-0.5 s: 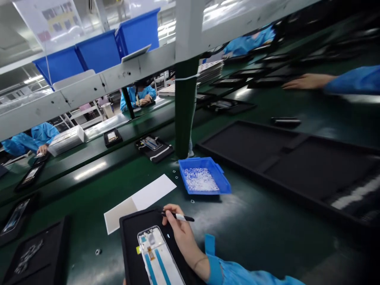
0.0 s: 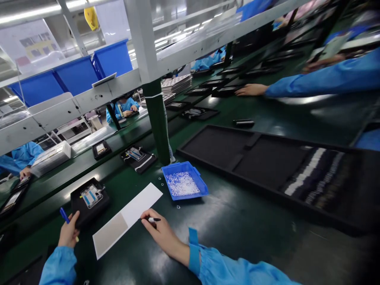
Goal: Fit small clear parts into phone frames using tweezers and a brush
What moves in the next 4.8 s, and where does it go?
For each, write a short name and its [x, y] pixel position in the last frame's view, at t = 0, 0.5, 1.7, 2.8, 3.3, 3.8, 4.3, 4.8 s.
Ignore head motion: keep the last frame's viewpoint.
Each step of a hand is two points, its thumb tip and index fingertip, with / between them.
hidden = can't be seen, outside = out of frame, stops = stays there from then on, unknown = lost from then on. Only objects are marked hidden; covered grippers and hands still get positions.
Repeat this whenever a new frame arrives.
black tray with phone frame: [91, 199] [84, 190] [48, 214] stops
white-taped black tray with phone frame: [138, 158] [138, 158] [134, 159] outside [148, 280] [141, 279] [139, 279] [140, 282]
blue-handled brush: [66, 218] [65, 204] [134, 171] hidden outside outside outside outside
black tweezers: [151, 220] [151, 222] [148, 219] [155, 211] [151, 221] stops
left hand: [79, 210]/[77, 213] [73, 202]/[69, 204] [133, 177]/[131, 173] unknown
right hand: [143, 219]/[142, 222] [143, 221]/[141, 224] [142, 221]/[139, 222] [147, 212]/[146, 205] [145, 226]/[140, 218] stops

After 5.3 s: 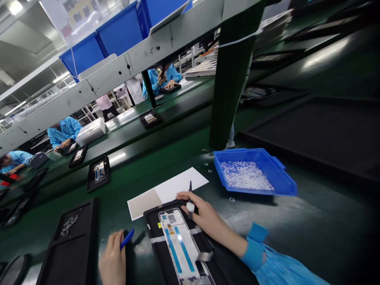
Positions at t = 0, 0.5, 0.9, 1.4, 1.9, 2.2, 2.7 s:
blue-handled brush: [125, 241] [121, 243] [143, 235] [165, 247] [155, 264] [134, 255] [137, 239]
black tweezers: [190, 202] [190, 201] [180, 206] [178, 214] [180, 208] [180, 209] [179, 212]
left hand: [117, 241]/[121, 231] [116, 240]/[120, 230] [146, 224]/[149, 219] [161, 224]/[163, 224] [156, 241]/[162, 230] [139, 235]/[147, 237] [151, 227]/[150, 230]
right hand: [182, 205]/[176, 197] [183, 205]/[177, 197] [168, 210]/[165, 200] [163, 220]/[163, 211] stops

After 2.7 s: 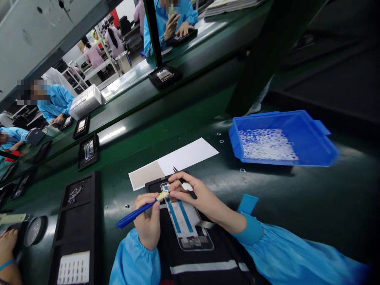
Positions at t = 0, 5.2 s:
blue-handled brush: [140, 211] [152, 197]
left hand: [154, 200]/[153, 202] [161, 195]/[160, 193]
right hand: [169, 191]/[170, 182] [189, 195]/[172, 190]

